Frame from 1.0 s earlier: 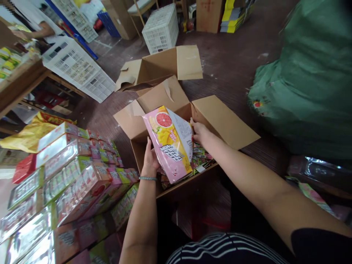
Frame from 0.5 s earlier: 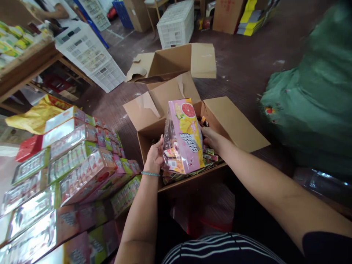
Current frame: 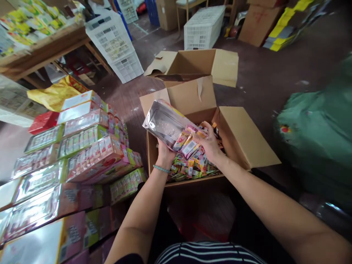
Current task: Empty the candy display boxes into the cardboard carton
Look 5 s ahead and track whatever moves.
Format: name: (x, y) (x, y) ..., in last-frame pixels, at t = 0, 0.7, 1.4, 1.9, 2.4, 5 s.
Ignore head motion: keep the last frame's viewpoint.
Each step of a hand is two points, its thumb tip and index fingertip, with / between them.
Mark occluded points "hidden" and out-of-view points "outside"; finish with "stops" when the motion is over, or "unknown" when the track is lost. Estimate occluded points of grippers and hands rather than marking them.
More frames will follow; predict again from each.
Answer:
pink and yellow grapefruit candy box: (173, 130) (206, 125) hidden hidden hidden hidden
green guava candy box: (128, 185) (128, 185) (128, 185) (130, 187) (133, 190) (188, 136)
left hand: (153, 131)/(169, 129) (159, 122)/(174, 118) (134, 135)/(139, 131) (138, 198)/(132, 177) (140, 197)/(133, 178) unknown
right hand: (196, 132)/(205, 118) (232, 126)/(230, 97) unknown

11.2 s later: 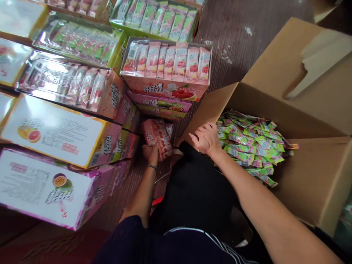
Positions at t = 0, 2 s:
right hand: (190, 134)/(194, 137) (257, 188)/(275, 178)

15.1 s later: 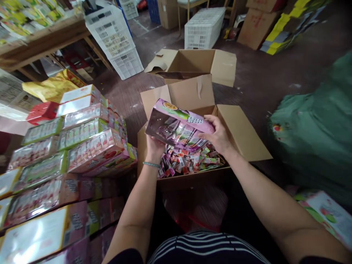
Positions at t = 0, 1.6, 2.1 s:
purple passion fruit candy box: (179, 126) (189, 134) (199, 137)
right hand: (194, 135)/(202, 118) (231, 118)/(214, 115) (215, 141)/(221, 122)

